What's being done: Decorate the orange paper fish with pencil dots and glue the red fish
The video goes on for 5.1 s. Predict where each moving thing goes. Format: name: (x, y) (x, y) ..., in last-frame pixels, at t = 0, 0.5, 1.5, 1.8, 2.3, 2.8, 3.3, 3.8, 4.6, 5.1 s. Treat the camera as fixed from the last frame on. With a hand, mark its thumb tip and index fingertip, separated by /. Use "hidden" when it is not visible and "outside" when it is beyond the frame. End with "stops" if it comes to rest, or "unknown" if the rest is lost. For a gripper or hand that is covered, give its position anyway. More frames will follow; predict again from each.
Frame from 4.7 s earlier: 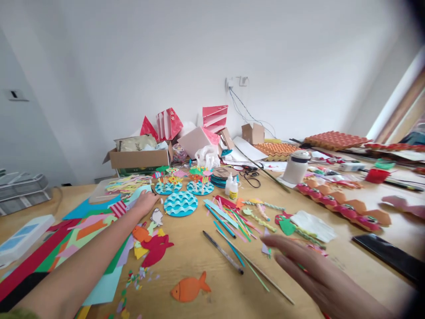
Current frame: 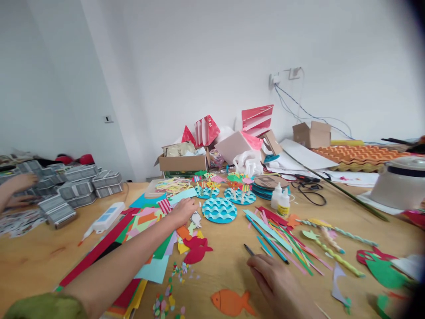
grey pen with black ends: (250, 252) (250, 252) (254, 250) (215, 280) (226, 266) (232, 301) (259, 308) (263, 312) (268, 308) outside
left hand: (194, 211)/(195, 210) (201, 209)/(202, 210) outside outside/(231, 318) outside/(233, 316) outside/(236, 312) outside/(234, 311) outside/(227, 313) outside/(231, 309) outside/(230, 310)
right hand: (254, 264)/(247, 275) (279, 246)/(274, 250) (267, 262)/(258, 256) (232, 302)/(217, 290) (237, 306)/(218, 280) (236, 296)/(221, 283) (235, 281)/(237, 291) (250, 295)/(236, 287) (248, 287)/(241, 283) (249, 298)/(246, 305)

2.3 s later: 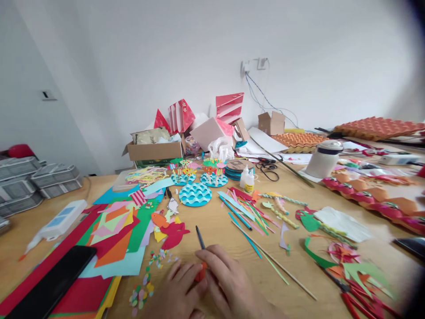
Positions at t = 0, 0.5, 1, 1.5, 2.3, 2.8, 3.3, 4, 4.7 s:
grey pen with black ends: (202, 245) (208, 273) (230, 272) (233, 273) (236, 269) (240, 277) (245, 266) (235, 278) (235, 278)
left hand: (200, 312)/(209, 283) (203, 310)/(211, 279) outside/(210, 279) (202, 310)/(204, 282) (206, 315)/(207, 278) (207, 314)/(206, 279) (205, 312)/(208, 283) (205, 315)/(206, 284) outside/(207, 286)
right hand: (212, 276)/(195, 258) (211, 267)/(198, 260) (210, 255)/(212, 263) (223, 263)/(211, 259) (221, 257)/(216, 255) (222, 266)/(220, 271) (222, 260)/(225, 269) (214, 274)/(214, 282) (214, 273)/(215, 283)

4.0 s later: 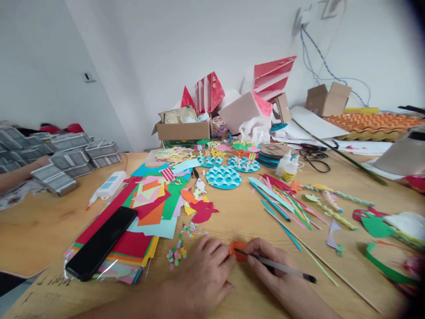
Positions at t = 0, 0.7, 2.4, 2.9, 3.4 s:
grey pen with black ends: (274, 264) (275, 264) (276, 266) (280, 267) (283, 268)
left hand: (236, 287)/(237, 261) (234, 290)/(237, 263) (230, 259)/(233, 260) (229, 259)/(232, 260) (231, 262)/(233, 259)

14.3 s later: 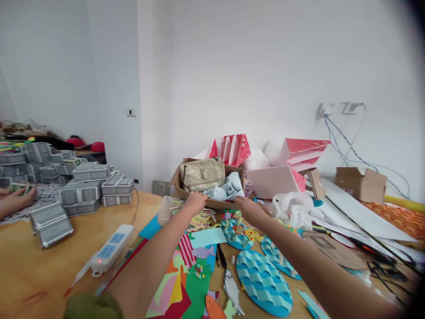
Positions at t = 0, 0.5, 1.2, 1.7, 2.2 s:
light blue cloth with red straps: (226, 188) (226, 188) (232, 184) (221, 184) (212, 184)
left hand: (207, 202)/(206, 199) (212, 200)/(210, 198) (238, 195)/(239, 191) (215, 176)/(214, 172) (219, 183)/(219, 181)

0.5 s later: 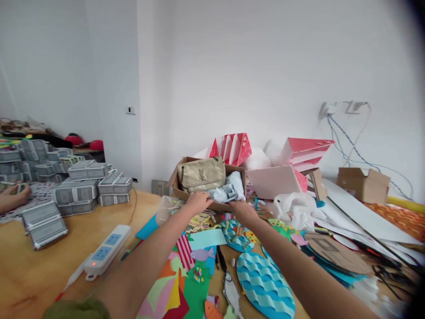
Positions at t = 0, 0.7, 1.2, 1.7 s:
light blue cloth with red straps: (228, 189) (232, 184) (221, 184) (212, 184)
left hand: (212, 200)/(209, 198) (239, 196)/(239, 192) (215, 176)/(214, 172) (219, 183)/(219, 181)

